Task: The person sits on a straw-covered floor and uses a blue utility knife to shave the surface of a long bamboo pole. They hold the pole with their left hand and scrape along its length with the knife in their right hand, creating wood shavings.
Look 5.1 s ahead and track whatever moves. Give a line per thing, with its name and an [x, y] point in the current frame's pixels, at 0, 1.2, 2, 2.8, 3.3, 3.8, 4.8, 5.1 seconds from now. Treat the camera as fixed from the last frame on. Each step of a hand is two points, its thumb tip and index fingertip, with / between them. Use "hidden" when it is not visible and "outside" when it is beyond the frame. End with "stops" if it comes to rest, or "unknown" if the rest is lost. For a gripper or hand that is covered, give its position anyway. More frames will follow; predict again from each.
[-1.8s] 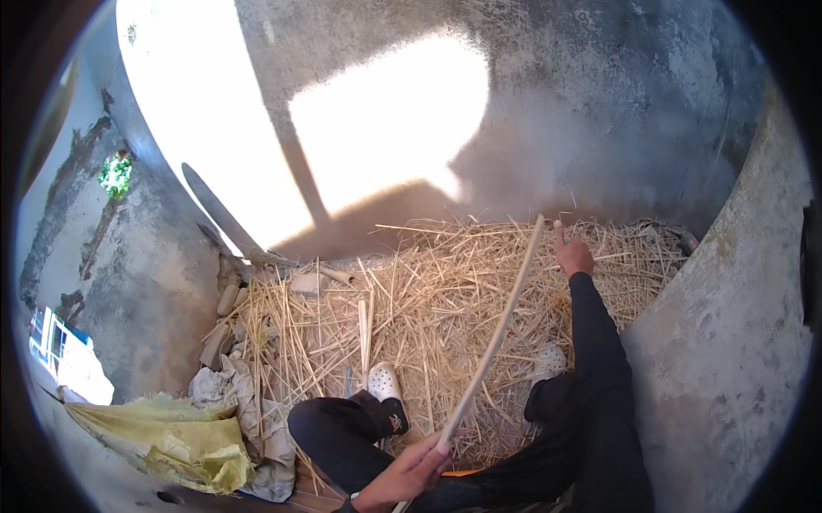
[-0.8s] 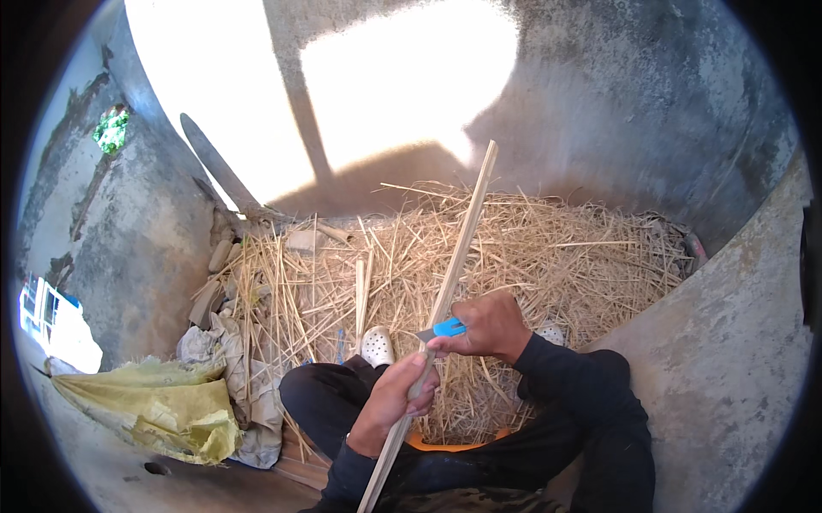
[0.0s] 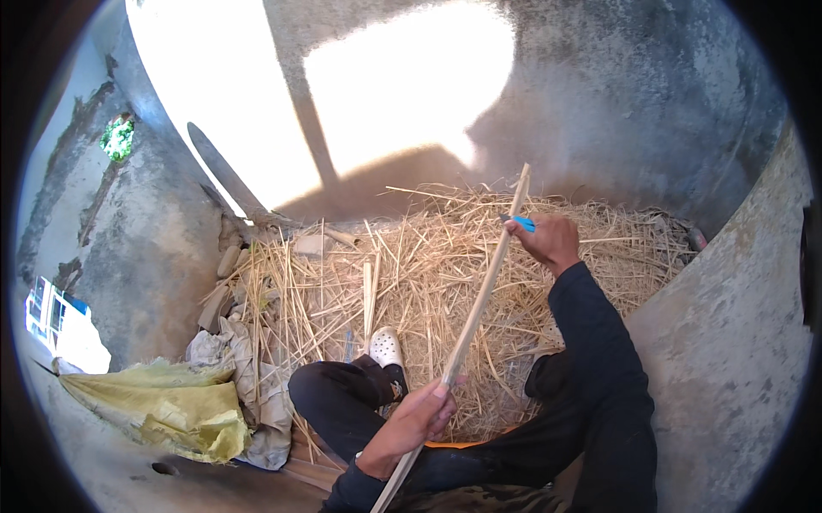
long bamboo strip: [462, 346] [444, 318] [439, 330] [447, 343] [458, 350] [485, 346] [434, 324] [448, 338]
blue utility knife: [523, 223] [466, 312] [458, 320] [496, 254] [529, 216] [574, 193] [455, 329] [488, 262]
left hand: [443, 388]/[465, 382] [429, 351]/[447, 341] [433, 372]/[445, 357] [440, 389]/[446, 389] [439, 417]/[445, 393] [456, 425]/[463, 401] [410, 368]/[441, 362] [429, 373]/[454, 367]
right hand: [503, 232]/[535, 240] [448, 335]/[489, 315] [441, 335]/[481, 321] [473, 268]/[507, 271] [512, 217]/[541, 232] [559, 183]/[576, 209] [437, 349]/[480, 325] [469, 272]/[510, 277]

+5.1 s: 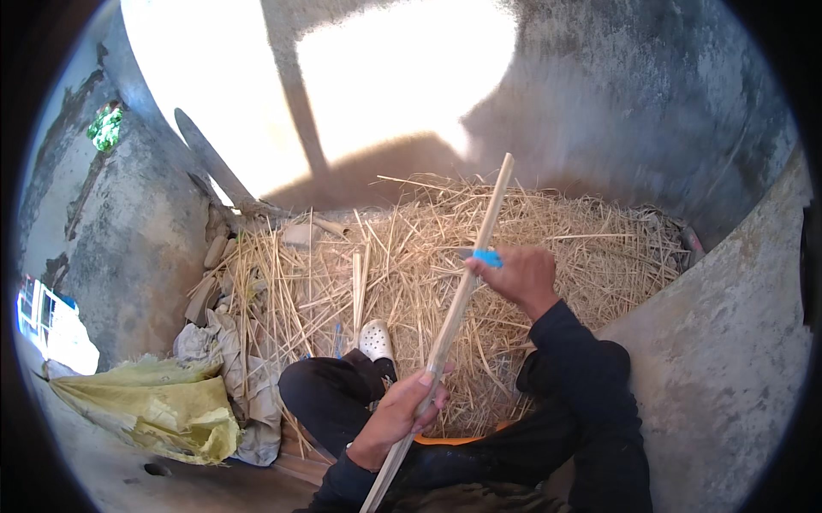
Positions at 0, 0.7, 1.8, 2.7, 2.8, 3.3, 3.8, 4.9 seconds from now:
long bamboo strip: [444, 336] [449, 347] [429, 345] [451, 353] [460, 349] [439, 333] [429, 330] [437, 336]
blue utility knife: [485, 256] [503, 245] [473, 278] [522, 215] [533, 199] [555, 201] [467, 275] [479, 266]
left hand: [426, 372]/[450, 366] [432, 383]/[451, 376] [420, 384]/[427, 402] [437, 415]/[449, 390] [441, 412]/[454, 390] [417, 380]/[442, 370] [410, 361]/[437, 353] [416, 376]/[443, 368]
right hand: [466, 267]/[507, 273] [474, 264]/[514, 275] [452, 297]/[489, 301] [505, 215]/[532, 229] [517, 201]/[542, 211] [539, 187]/[555, 220] [446, 288]/[488, 288] [460, 278]/[500, 275]

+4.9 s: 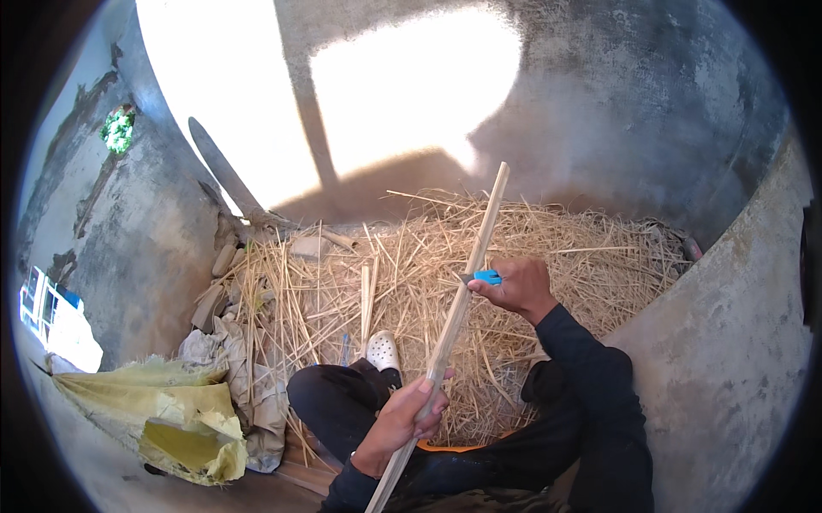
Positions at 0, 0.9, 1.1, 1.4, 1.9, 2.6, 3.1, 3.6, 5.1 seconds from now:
long bamboo strip: [446, 341] [477, 335] [462, 335] [425, 329] [429, 329] [435, 337] [446, 346] [473, 347] [432, 336]
blue utility knife: [485, 276] [555, 182] [557, 184] [498, 255] [459, 324] [472, 297] [497, 261] [554, 196] [462, 327]
left hand: [425, 379]/[451, 373] [448, 389]/[469, 385] [432, 394]/[458, 388] [410, 351]/[439, 348] [409, 345]/[438, 356] [426, 356]/[444, 378] [430, 379]/[445, 400] [454, 401]/[464, 420] [432, 368]/[439, 382]
right hand: [468, 287]/[505, 285] [546, 176]/[566, 199] [560, 181]/[565, 207] [489, 261]/[506, 268] [449, 335]/[483, 326] [461, 305]/[499, 296] [481, 272]/[513, 273] [542, 194]/[561, 209] [447, 340]/[484, 328]

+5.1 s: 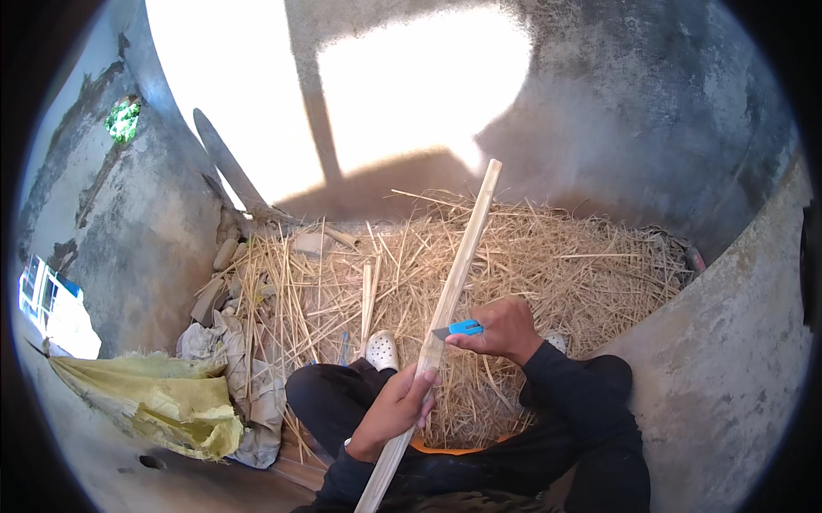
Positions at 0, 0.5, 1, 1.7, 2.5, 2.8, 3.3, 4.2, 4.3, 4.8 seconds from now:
long bamboo strip: [434, 337] [446, 345] [469, 363] [439, 349] [439, 350] [449, 352] [466, 346] [444, 327] [452, 333] [475, 346]
blue utility knife: [464, 328] [496, 272] [589, 222] [482, 294] [484, 291] [506, 260] [582, 223] [490, 281] [510, 259] [557, 211]
left hand: [432, 370]/[439, 383] [440, 388]/[444, 403] [453, 414]/[461, 426] [432, 380]/[442, 388] [439, 380]/[444, 386] [446, 386]/[452, 393] [450, 404]/[460, 411] [436, 382]/[445, 392] [440, 387]/[447, 396] [458, 408]/[461, 416]
right hand: [449, 341]/[486, 330] [482, 278]/[511, 284] [581, 205]/[586, 239] [460, 314]/[495, 311] [467, 304]/[504, 297] [490, 271]/[523, 268] [569, 205]/[582, 234] [475, 291]/[510, 291] [490, 269]/[521, 274] [544, 210]/[564, 223]

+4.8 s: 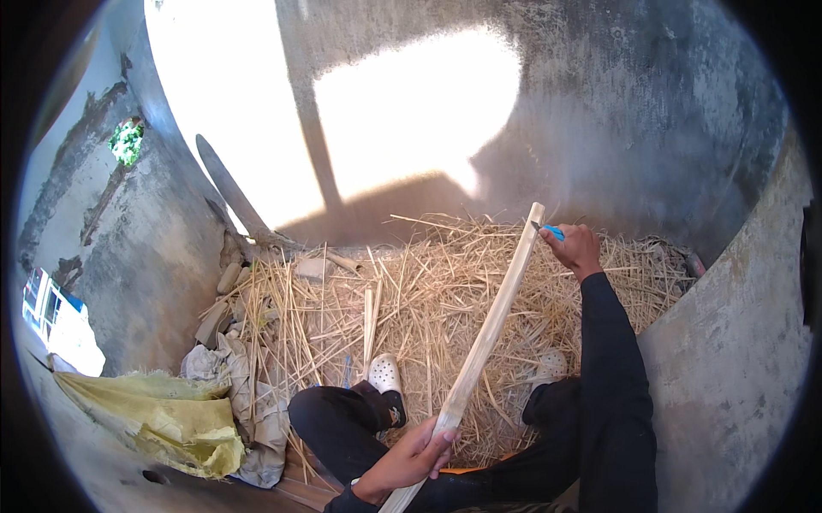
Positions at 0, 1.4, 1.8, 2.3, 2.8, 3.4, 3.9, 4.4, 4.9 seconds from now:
long bamboo strip: [471, 368] [478, 376] [466, 361] [442, 358] [453, 361] [456, 360] [444, 354] [464, 355] [468, 363]
blue utility knife: [552, 231] [563, 235] [567, 235] [484, 315] [508, 280] [572, 252] [490, 309] [531, 253] [589, 241]
left hand: [455, 428]/[459, 435] [459, 443]/[460, 445] [458, 400]/[465, 415] [433, 379]/[448, 398] [446, 400]/[454, 417] [443, 397]/[454, 415] [434, 412]/[443, 427] [447, 419]/[452, 433] [454, 414]/[467, 411]
right hand: [539, 231]/[560, 243] [551, 228]/[569, 245] [560, 222]/[569, 254] [465, 333]/[499, 329] [499, 278]/[527, 289] [552, 244]/[568, 274] [485, 308]/[517, 313] [521, 251]/[547, 262] [573, 229]/[583, 264]

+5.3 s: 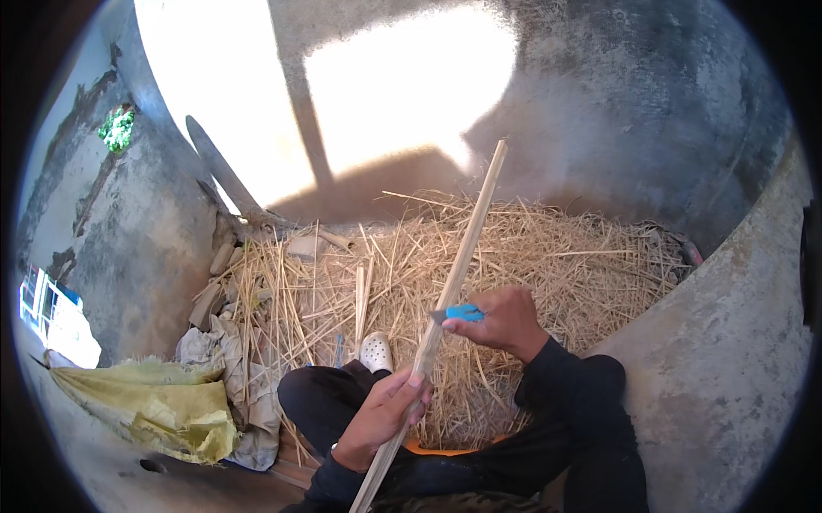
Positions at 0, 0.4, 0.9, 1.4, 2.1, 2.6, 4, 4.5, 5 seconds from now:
long bamboo strip: [434, 330] [427, 340] [422, 344] [423, 347] [468, 356] [420, 343] [435, 354] [511, 370] [438, 327]
blue utility knife: [462, 313] [456, 313] [453, 324] [455, 314] [552, 208] [493, 282] [493, 256] [480, 282] [465, 312]
left hand: [418, 374]/[436, 363] [423, 386]/[423, 356] [418, 398]/[416, 368] [417, 399]/[414, 368] [434, 436]/[434, 401] [417, 389]/[414, 362] [419, 427]/[414, 386] [452, 457]/[457, 415] [428, 370]/[438, 350]
right hand: [449, 319]/[488, 314] [439, 331]/[479, 320] [442, 326]/[478, 322] [440, 321]/[482, 312] [535, 201]/[555, 225] [486, 288]/[511, 297] [483, 257]/[510, 275] [569, 204]/[579, 234] [457, 315]/[494, 314]

